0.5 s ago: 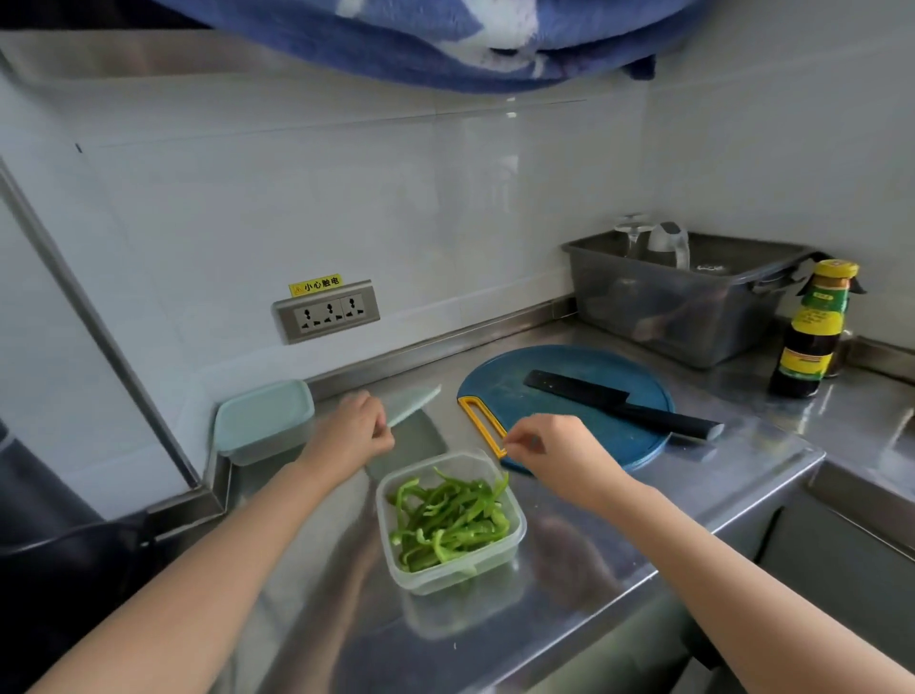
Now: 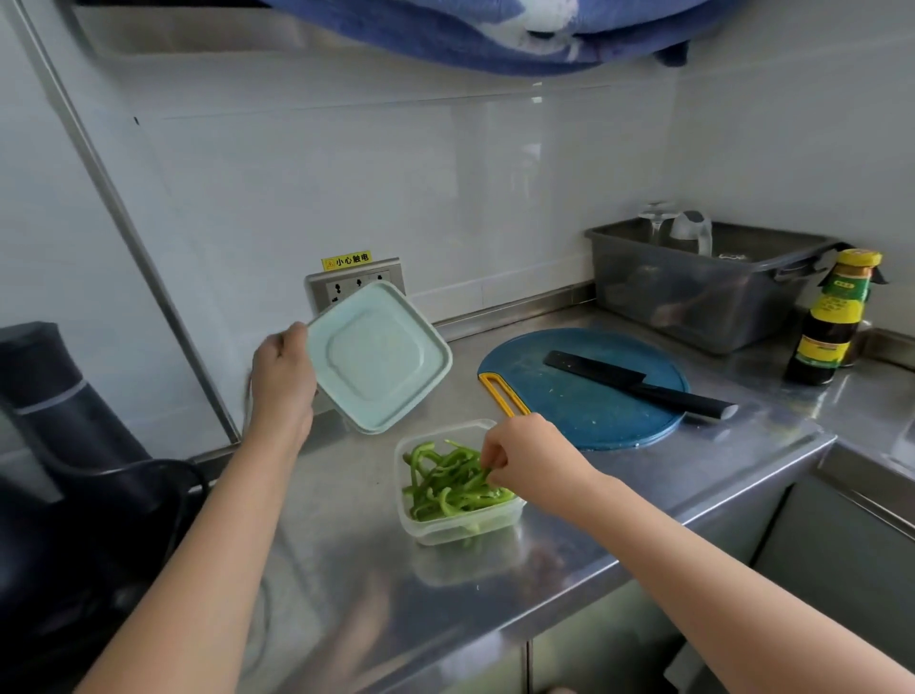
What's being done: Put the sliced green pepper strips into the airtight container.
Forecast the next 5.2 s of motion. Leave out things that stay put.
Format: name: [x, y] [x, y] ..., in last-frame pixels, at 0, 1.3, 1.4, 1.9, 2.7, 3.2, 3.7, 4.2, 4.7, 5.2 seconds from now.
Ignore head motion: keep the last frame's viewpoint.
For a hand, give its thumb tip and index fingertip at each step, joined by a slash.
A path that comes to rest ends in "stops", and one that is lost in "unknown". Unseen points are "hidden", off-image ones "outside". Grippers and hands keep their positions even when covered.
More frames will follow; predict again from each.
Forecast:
pale green container lid: [376, 356] [419, 423] [421, 422] [416, 412] [452, 466] [457, 472] [469, 480] [449, 475] [331, 434] [309, 426]
clear square plastic container: [459, 491] [459, 491] [459, 491] [459, 491] [456, 491] [459, 495] [468, 502] [450, 496] [335, 455] [313, 446]
left hand: [301, 327]/[320, 342] [365, 397]/[377, 401] [367, 398]/[379, 402] [361, 390]/[372, 395] [406, 433]/[424, 425] [420, 428]/[436, 409] [508, 515]/[471, 423] [498, 505]/[453, 421] [377, 453]/[364, 419] [339, 445]/[339, 413]
right hand: [495, 467]/[482, 464] [507, 453]/[501, 447] [510, 449]/[500, 447] [461, 479]/[469, 488] [496, 428]/[499, 435] [503, 426]/[500, 426] [484, 424]/[482, 420] [445, 402]/[463, 434] [448, 418]/[450, 426] [453, 432]/[459, 440]

